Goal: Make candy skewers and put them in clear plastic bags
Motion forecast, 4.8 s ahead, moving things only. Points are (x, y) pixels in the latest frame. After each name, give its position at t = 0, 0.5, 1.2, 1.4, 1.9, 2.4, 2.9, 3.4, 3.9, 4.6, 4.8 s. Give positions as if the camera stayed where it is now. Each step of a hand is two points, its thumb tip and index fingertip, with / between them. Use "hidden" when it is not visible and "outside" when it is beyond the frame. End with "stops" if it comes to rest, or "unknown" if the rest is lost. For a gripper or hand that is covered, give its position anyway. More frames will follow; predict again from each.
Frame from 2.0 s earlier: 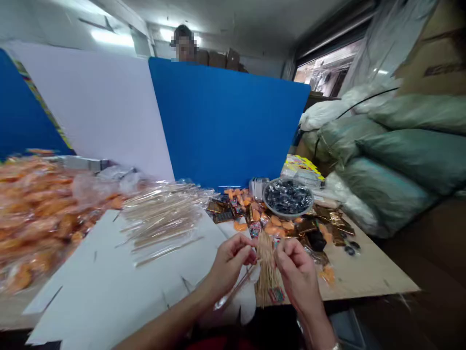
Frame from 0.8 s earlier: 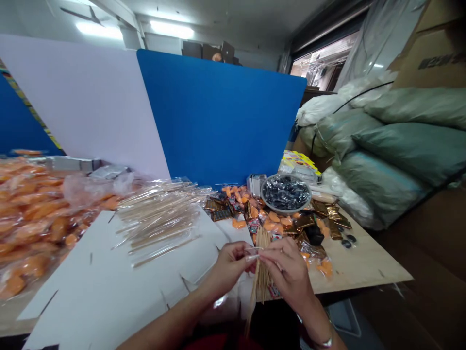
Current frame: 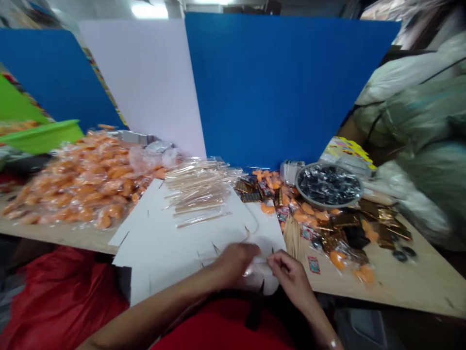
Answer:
clear bag of wooden skewers: (229, 262) (203, 218) (202, 223) stops
few wooden skewers: hidden hidden (313, 273) (313, 281) (290, 237) (265, 235) (260, 243) (282, 239) (314, 236) (257, 259) (253, 264)
clear plastic bag: hidden hidden hidden hidden hidden (241, 256) (236, 256) (256, 244) (293, 240) (253, 263) (250, 267)
left hand: (253, 261)/(256, 261) (227, 213)/(227, 214) (244, 250)/(243, 243) (247, 252)/(247, 253) (245, 248)/(248, 249) (246, 248)/(245, 253) (239, 243)/(239, 247) (235, 259)/(244, 237) (277, 247)/(273, 258) (274, 235)/(281, 242) (269, 225)/(273, 229)
right hand: (275, 259)/(272, 266) (294, 239)/(295, 246) (305, 263)/(304, 261) (306, 269)/(302, 266) (280, 247)/(283, 259) (254, 239)/(254, 243) (245, 247)/(243, 250) (273, 237)/(275, 238) (335, 220)/(325, 213) (284, 222)/(284, 208) (271, 224)/(275, 218)

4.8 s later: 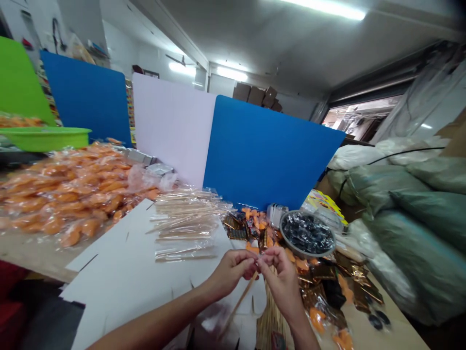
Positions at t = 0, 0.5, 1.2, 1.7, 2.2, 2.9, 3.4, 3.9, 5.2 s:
few wooden skewers: (240, 301) (240, 304) (241, 302) (228, 296) (204, 259) (207, 264) (209, 267) stops
clear plastic bag: (237, 304) (238, 304) (240, 302) (228, 298) (204, 259) (207, 264) (209, 267) stops
left hand: (259, 261)/(261, 267) (256, 266)/(261, 272) (254, 286)/(252, 284) (251, 294)/(245, 304) (215, 255)/(219, 255) (218, 268)/(225, 256) (228, 307)/(227, 302) (228, 300)/(224, 299) (242, 305)/(240, 292)
right hand: (260, 261)/(263, 256) (262, 263)/(253, 256) (265, 277)/(259, 277) (253, 299)/(241, 297) (276, 287)/(277, 297) (275, 284)/(277, 296) (276, 288)/(278, 296) (258, 289)/(263, 303) (249, 291)/(253, 304)

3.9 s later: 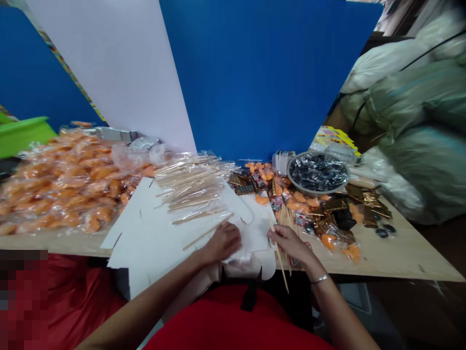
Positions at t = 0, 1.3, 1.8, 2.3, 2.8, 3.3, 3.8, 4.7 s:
few wooden skewers: (280, 259) (275, 256) (275, 260) (271, 259) (277, 232) (267, 227) (265, 237) (254, 229)
clear plastic bag: hidden (239, 254) (246, 254) (252, 256) (243, 246) (229, 250) (226, 250) (225, 250)
left hand: (243, 245)/(239, 244) (255, 247)/(252, 237) (255, 238)/(255, 245) (256, 246)/(258, 232) (234, 225)/(234, 230) (233, 232)/(232, 237) (230, 230)/(230, 234) (231, 228)/(227, 234)
right hand: (268, 232)/(274, 241) (260, 236)/(265, 244) (264, 239)/(266, 246) (258, 234)/(263, 242) (270, 223)/(267, 228) (253, 230)/(248, 233) (248, 238)/(240, 240) (248, 233)/(244, 240)

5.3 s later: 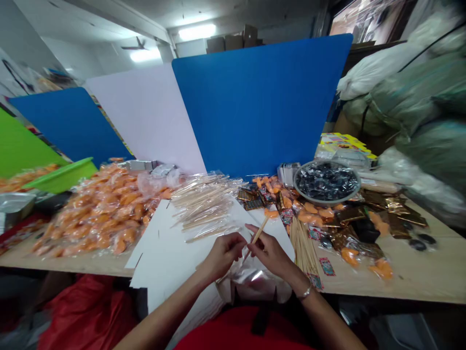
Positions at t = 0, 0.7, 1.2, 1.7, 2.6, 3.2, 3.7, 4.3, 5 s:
few wooden skewers: (216, 247) (216, 247) (216, 247) (216, 247) (216, 247) (216, 247) (216, 247) (206, 223) hidden
clear plastic bag: (216, 247) (216, 247) (216, 247) (216, 247) (216, 247) (216, 247) (216, 247) (206, 223) hidden
few wooden skewers: (256, 236) (325, 210) (283, 233) (258, 269) (252, 277) (249, 282) (241, 278) (209, 221) (204, 228)
clear plastic bag: (237, 264) (274, 229) (271, 243) (256, 271) (266, 259) (244, 284) (237, 282) (209, 221) (204, 228)
left hand: (246, 242)/(246, 249) (248, 261)/(249, 236) (273, 243)/(276, 251) (268, 237)/(278, 246) (269, 246)/(274, 253) (269, 246)/(271, 248) (269, 251)/(270, 261) (228, 219)/(228, 222) (225, 223)/(225, 220)
right hand: (249, 245)/(244, 232) (309, 211)/(308, 213) (297, 219)/(301, 200) (275, 235)/(275, 222) (279, 237)/(277, 242) (275, 254)/(264, 253) (269, 255)/(268, 260) (341, 270)/(337, 268) (306, 238)/(311, 248)

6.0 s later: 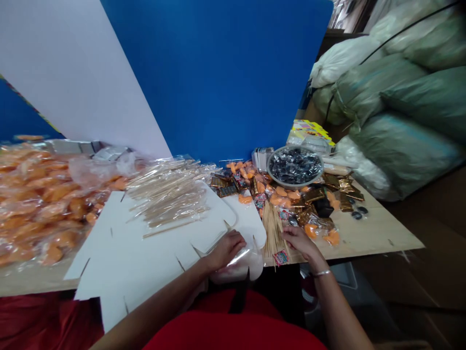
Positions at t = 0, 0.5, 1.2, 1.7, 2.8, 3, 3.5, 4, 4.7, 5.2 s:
few wooden skewers: (284, 239) (278, 224) (261, 224) (289, 213) (229, 247) (226, 263) (225, 256) (221, 271) (211, 276) (184, 225)
clear plastic bag: (236, 259) (238, 256) (234, 257) (254, 230) (223, 257) (224, 266) (222, 261) (220, 273) (209, 281) (184, 225)
left hand: (245, 242)/(243, 250) (245, 241)/(245, 249) (245, 241)/(248, 247) (233, 252)/(238, 238) (239, 225)/(249, 238) (240, 227)/(247, 228) (238, 231)/(241, 239) (238, 231)/(245, 231) (242, 238)/(242, 237) (214, 232)/(217, 232)
right hand: (280, 235)/(282, 238) (267, 228)/(266, 229) (249, 238)/(248, 232) (275, 216)/(276, 220) (253, 226)/(255, 201) (243, 220)/(243, 212) (245, 225)/(235, 222) (273, 205)/(275, 198) (247, 237)/(243, 229) (268, 230)/(266, 234)

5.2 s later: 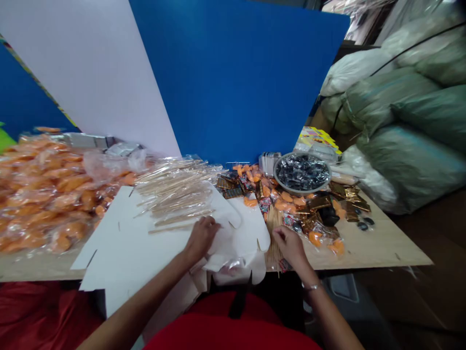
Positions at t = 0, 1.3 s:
few wooden skewers: (191, 224) (185, 212)
clear plastic bag: (191, 224) (185, 212)
left hand: (220, 232)/(223, 233) (258, 254)/(255, 254)
right hand: (273, 234)/(271, 238) (286, 236)/(288, 242)

